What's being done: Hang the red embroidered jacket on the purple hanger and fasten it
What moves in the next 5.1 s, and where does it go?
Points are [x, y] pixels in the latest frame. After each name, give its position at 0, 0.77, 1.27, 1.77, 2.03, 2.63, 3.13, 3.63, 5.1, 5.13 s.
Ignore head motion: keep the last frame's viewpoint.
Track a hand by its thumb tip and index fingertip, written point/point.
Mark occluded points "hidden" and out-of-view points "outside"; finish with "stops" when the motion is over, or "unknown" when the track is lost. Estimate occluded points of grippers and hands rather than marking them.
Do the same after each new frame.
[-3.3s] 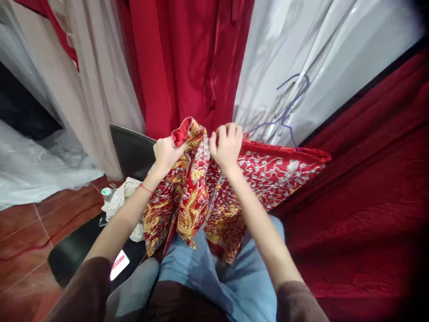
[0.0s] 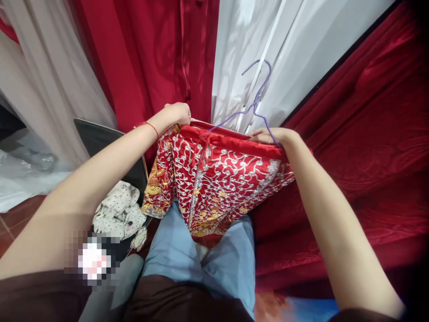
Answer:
red embroidered jacket: [161, 174] [166, 180] [168, 142] [166, 161] [182, 162] [185, 153] [184, 152] [185, 151] [201, 152] [201, 152]
red embroidered skirt: hidden [231, 189] [234, 197] [231, 197] [232, 207] [227, 223] stops
left hand: [187, 127]/[188, 123] [180, 137]/[180, 137] [166, 108]/[168, 107] [200, 119]/[189, 121] [224, 123]/[219, 123] [269, 135]/[266, 131] [264, 133]/[264, 128] [259, 132]/[261, 132] [251, 143]/[257, 144] [252, 143]/[257, 144]

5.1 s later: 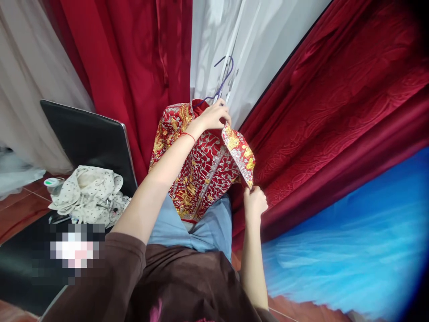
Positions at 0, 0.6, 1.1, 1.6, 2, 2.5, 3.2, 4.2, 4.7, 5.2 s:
red embroidered jacket: [184, 134] [182, 133] [180, 131] [180, 131] [181, 131] [202, 154] [202, 151] [210, 156] [215, 125] [211, 146]
left hand: [225, 124]/[229, 126] [228, 124]/[229, 126] [228, 125]/[231, 123] [229, 125]/[231, 123] [231, 124]/[231, 122] [229, 119]/[231, 116] [229, 103]/[232, 103] [175, 116]/[172, 109] [187, 82]/[181, 88] [184, 141]/[177, 137]
right hand: [250, 187]/[252, 189] [242, 181]/[238, 186] [256, 192]/[253, 192] [238, 207]/[239, 208] [261, 171]/[257, 175] [215, 175]/[216, 176] [228, 131]/[221, 136] [229, 134]/[237, 128] [256, 106]/[251, 113] [214, 155]/[218, 158]

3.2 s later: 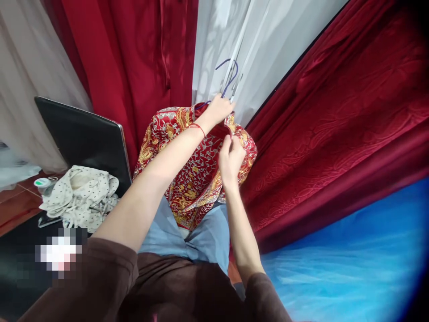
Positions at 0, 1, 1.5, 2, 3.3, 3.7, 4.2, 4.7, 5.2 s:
red embroidered jacket: [201, 157] [209, 162] [216, 131] [211, 151] [203, 157] [202, 155] [205, 158] [201, 157] [202, 153]
left hand: [231, 108]/[234, 107] [175, 119]/[172, 112] [188, 84]/[182, 91] [183, 145]/[176, 140] [166, 185]/[164, 190] [188, 184]/[187, 190] [163, 147]/[152, 140] [153, 135]/[150, 141] [204, 155]/[196, 151]
right hand: [229, 138]/[221, 143] [230, 140]/[239, 134] [260, 114]/[254, 120] [214, 161]/[218, 164] unknown

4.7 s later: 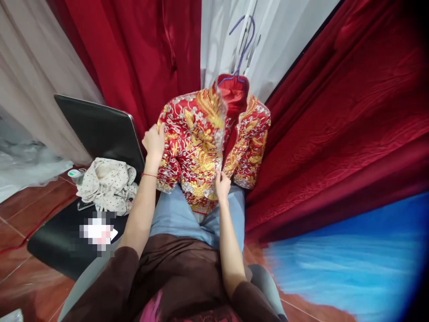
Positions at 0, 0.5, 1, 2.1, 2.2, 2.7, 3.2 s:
left hand: [163, 123]/[160, 131] [216, 141]/[207, 138] [214, 117]/[203, 119] [214, 137]/[214, 140] [213, 145]/[214, 144] [212, 189]/[210, 186] [207, 196]/[206, 196]
right hand: [220, 170]/[217, 175] [215, 171]/[226, 173] [219, 158]/[218, 162] unknown

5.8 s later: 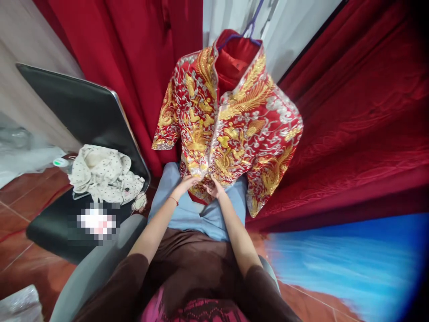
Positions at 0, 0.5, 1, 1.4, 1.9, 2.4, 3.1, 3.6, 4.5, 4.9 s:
left hand: [200, 178]/[198, 176] [204, 184]/[203, 184] [199, 179]/[200, 180] [204, 182]/[202, 178] [207, 182]/[208, 178] [208, 182]/[210, 180] [205, 183]/[204, 176] [207, 185]/[205, 181] [209, 186]/[206, 181] [210, 187]/[208, 182]
right hand: [211, 174]/[210, 179] [219, 179]/[219, 180] [218, 175]/[217, 178] [216, 184]/[216, 184] [205, 187]/[207, 190] [205, 188]/[206, 188] [209, 185]/[210, 186] [207, 186]/[208, 187] [209, 185]/[210, 186] [210, 186]/[212, 187]

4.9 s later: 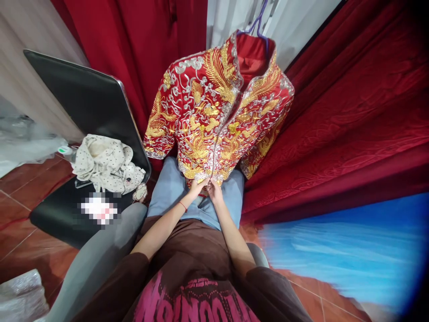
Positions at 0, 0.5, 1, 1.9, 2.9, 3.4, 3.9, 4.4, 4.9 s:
left hand: [209, 179]/[207, 175] [206, 175]/[206, 173] [207, 177]/[205, 174] [207, 179]/[205, 176] [209, 172]/[203, 174] [217, 148]/[214, 150] [211, 144]/[210, 148] [209, 109]/[203, 97] [195, 53]/[186, 66]
right hand: [210, 179]/[211, 179] [208, 176]/[209, 178] [206, 175]/[209, 181] [207, 177]/[205, 183] [218, 147]/[214, 152] [229, 113]/[224, 116] [229, 89]/[223, 104] [234, 81]/[240, 96] [293, 79]/[291, 94]

